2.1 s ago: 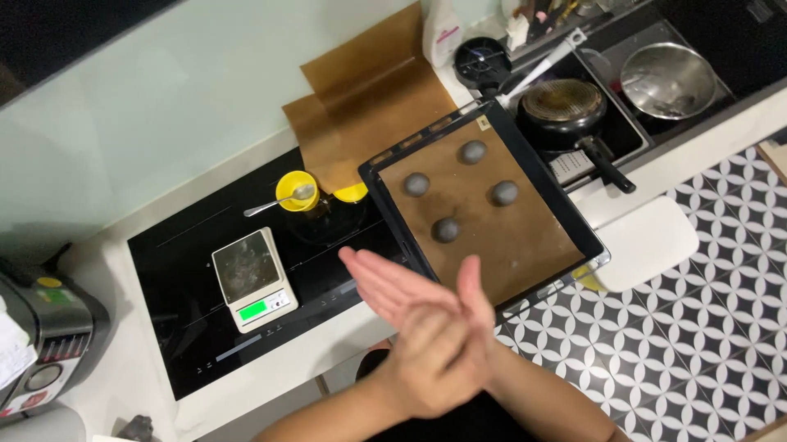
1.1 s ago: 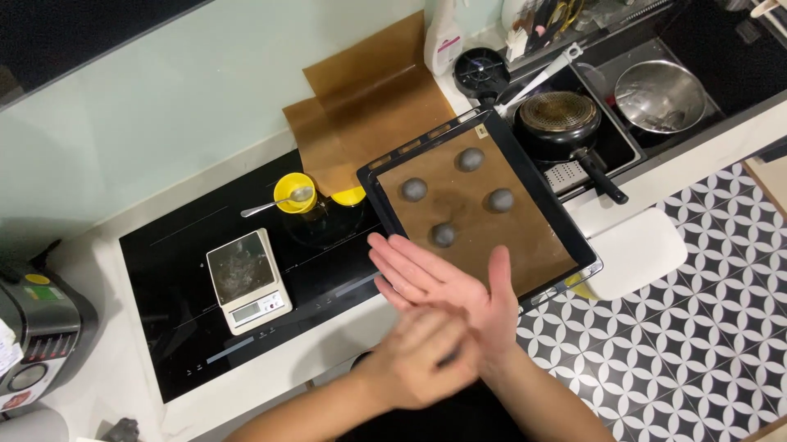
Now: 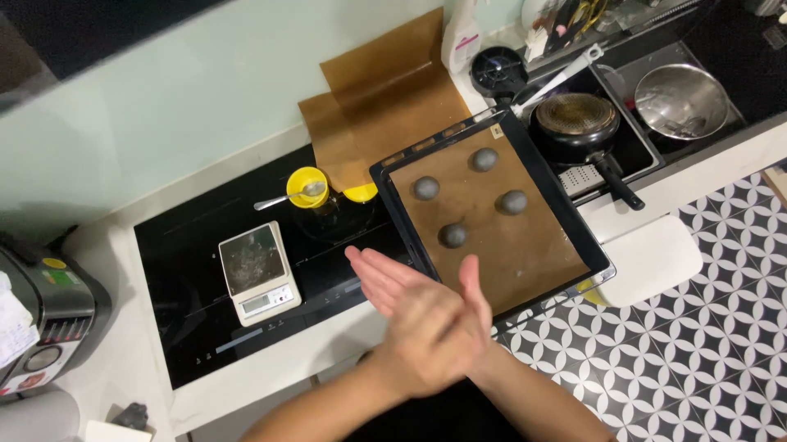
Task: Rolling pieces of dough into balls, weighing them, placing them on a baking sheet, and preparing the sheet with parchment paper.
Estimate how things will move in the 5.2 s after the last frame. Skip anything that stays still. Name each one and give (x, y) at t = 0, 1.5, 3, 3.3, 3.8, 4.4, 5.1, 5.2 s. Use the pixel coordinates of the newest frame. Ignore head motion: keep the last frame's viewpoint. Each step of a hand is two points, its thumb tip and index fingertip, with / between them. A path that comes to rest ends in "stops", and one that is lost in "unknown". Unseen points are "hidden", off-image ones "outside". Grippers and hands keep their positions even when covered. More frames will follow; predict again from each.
dark gray dough ball: hidden (454, 317) (484, 269) (482, 267) (483, 274) (466, 272) stops
white plastic dough scraper: (117, 433) (117, 433) (117, 433) (117, 433) (117, 433) (117, 433) outside outside
left hand: (475, 338)/(468, 316) (483, 323)/(468, 283) (491, 288)/(485, 245) (480, 291)/(486, 244) (482, 290)/(498, 262) (465, 297)/(447, 258) (105, 433)/outside (102, 429)/outside
right hand: (488, 249)/(374, 250) (493, 236)/(389, 241) (529, 273)/(525, 265) (513, 274)/(511, 256) (501, 287)/(502, 258) (485, 279)/(489, 259) (140, 413)/(138, 407) (114, 420)/(106, 414)

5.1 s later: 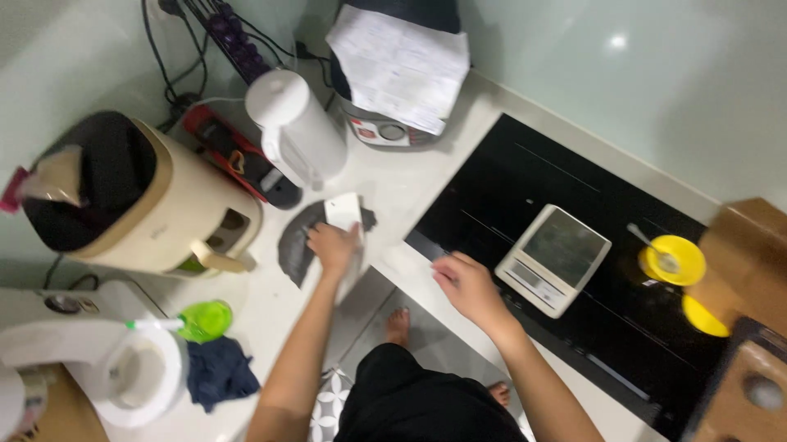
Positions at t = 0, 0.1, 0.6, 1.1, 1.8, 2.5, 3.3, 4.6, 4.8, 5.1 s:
dark gray dough portion: (366, 219) (366, 219) (374, 222) (411, 216) (551, 247) stops
white plastic dough scraper: (343, 214) (347, 213) (359, 209) (377, 221) (348, 218) (360, 237) (363, 282) (363, 245) (371, 237) (372, 251)
small dark gray dough lump: hidden hidden hidden (337, 216) (353, 197) (378, 235) (358, 234) (370, 231) (375, 237) (363, 237)
left hand: (357, 226)/(329, 229) (363, 225)/(333, 227) (356, 227)/(350, 205) (377, 226)/(379, 226) (361, 226)/(344, 216) (360, 243)/(348, 234) (367, 284)/(367, 272) (361, 247)/(354, 231) (371, 243)/(366, 230) (373, 251)/(371, 236)
right hand: (437, 276)/(436, 268) (402, 246)/(399, 235) (363, 229)/(368, 207) (406, 217)/(412, 207) (356, 212)/(364, 191) (377, 244)/(380, 237) (525, 237)/(544, 220) (379, 247)/(377, 229) (379, 247)/(378, 230) (441, 237)/(441, 223)

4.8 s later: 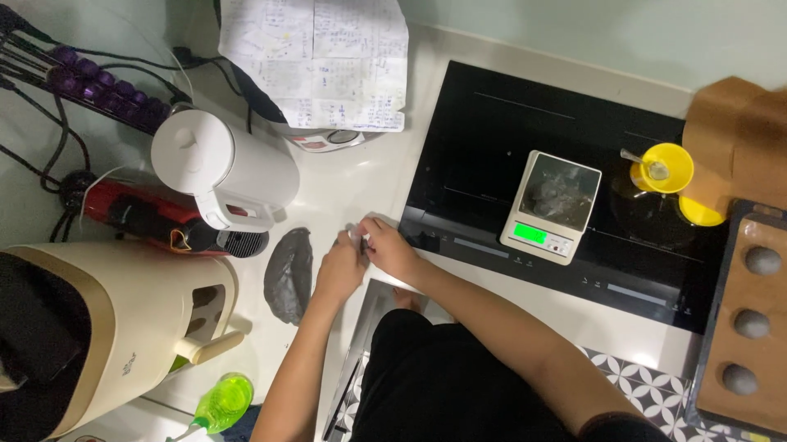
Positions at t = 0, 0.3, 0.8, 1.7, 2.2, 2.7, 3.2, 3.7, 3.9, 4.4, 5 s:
dark gray dough portion: (552, 196) (552, 196) (552, 196) (552, 196) (552, 196) (552, 196) (552, 196) (552, 196) (551, 198) (549, 202) (518, 268)
white plastic dough scraper: (357, 243) (365, 260) (352, 250) (340, 262) (339, 274) (342, 234) (318, 256) (338, 247) (330, 255) stops
left hand: (359, 248)/(348, 235) (367, 259)/(356, 242) (355, 250)/(343, 241) (341, 260)/(334, 252) (341, 270)/(331, 259) (349, 243)/(337, 234) (319, 252)/(303, 246) (340, 253)/(309, 236) (404, 256)/(395, 233) (360, 240)/(355, 223) (516, 294)/(532, 254)
right hand: (368, 249)/(361, 232) (432, 221)/(428, 206) (416, 211)/(408, 199) (369, 239)/(360, 224) (518, 199)/(523, 180) (361, 241)/(352, 227) (367, 241)/(362, 232) (548, 201)/(553, 192) (513, 216)/(517, 210) (531, 214)/(551, 188) (560, 279)/(532, 226)

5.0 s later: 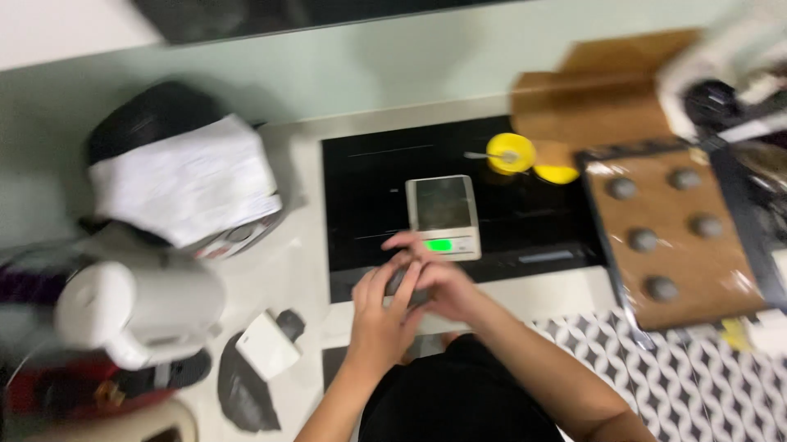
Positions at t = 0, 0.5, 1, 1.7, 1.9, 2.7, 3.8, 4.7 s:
dark gray dough portion: (406, 285) (502, 304) (622, 328) (688, 318) (707, 315) hidden (704, 326) hidden
left hand: (414, 307)/(404, 270) (519, 375)/(520, 351) (707, 349)/(733, 329) outside outside outside outside outside
right hand: (430, 279)/(394, 247) (589, 283)/(477, 264) outside/(654, 259) outside/(778, 231) outside/(774, 223) outside/(753, 216) outside outside/(767, 218)

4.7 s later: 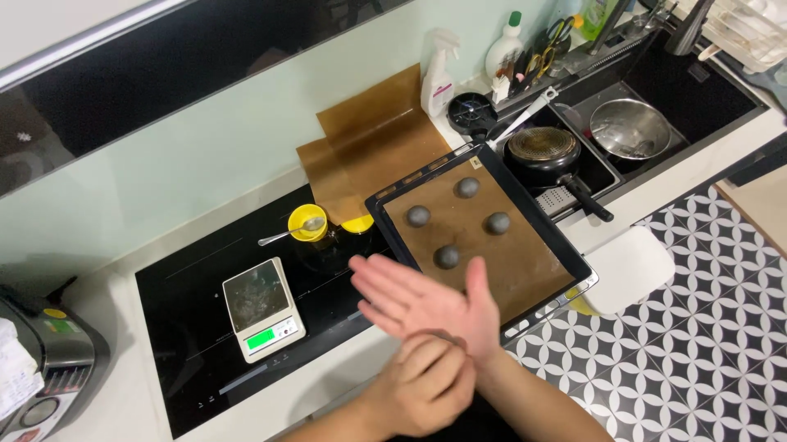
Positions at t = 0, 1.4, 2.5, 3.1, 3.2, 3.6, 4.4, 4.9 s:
left hand: (462, 373)/(459, 355) (456, 344)/(446, 330) (459, 367)/(453, 349) (457, 364)/(448, 345) (456, 371)/(449, 352) (451, 352)/(441, 332) (459, 363)/(454, 351) (449, 346)/(438, 331)
right hand: (487, 256)/(371, 263) (472, 254)/(362, 267) (469, 260)/(362, 270) (463, 262)/(355, 273) (474, 253)/(366, 263) (469, 260)/(363, 271) (463, 254)/(357, 268) (460, 266)/(353, 274)

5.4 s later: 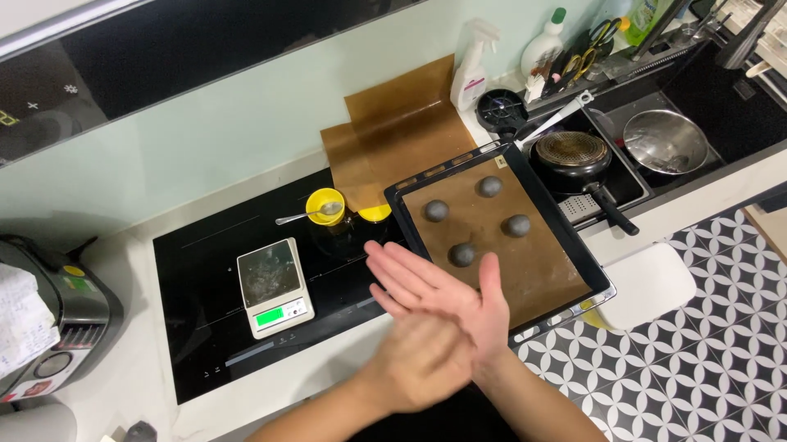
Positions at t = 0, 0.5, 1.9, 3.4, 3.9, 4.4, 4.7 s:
left hand: (467, 347)/(462, 331) (474, 355)/(469, 334) (472, 364)/(469, 347) (462, 345)/(456, 331) (467, 364)/(460, 342) (462, 339)/(457, 329) (459, 336)/(453, 328)
right hand: (494, 253)/(383, 252) (484, 263)/(372, 263) (491, 254)/(382, 256) (476, 266)/(368, 267) (494, 259)/(381, 258) (478, 264)/(369, 265) (477, 267)/(369, 264)

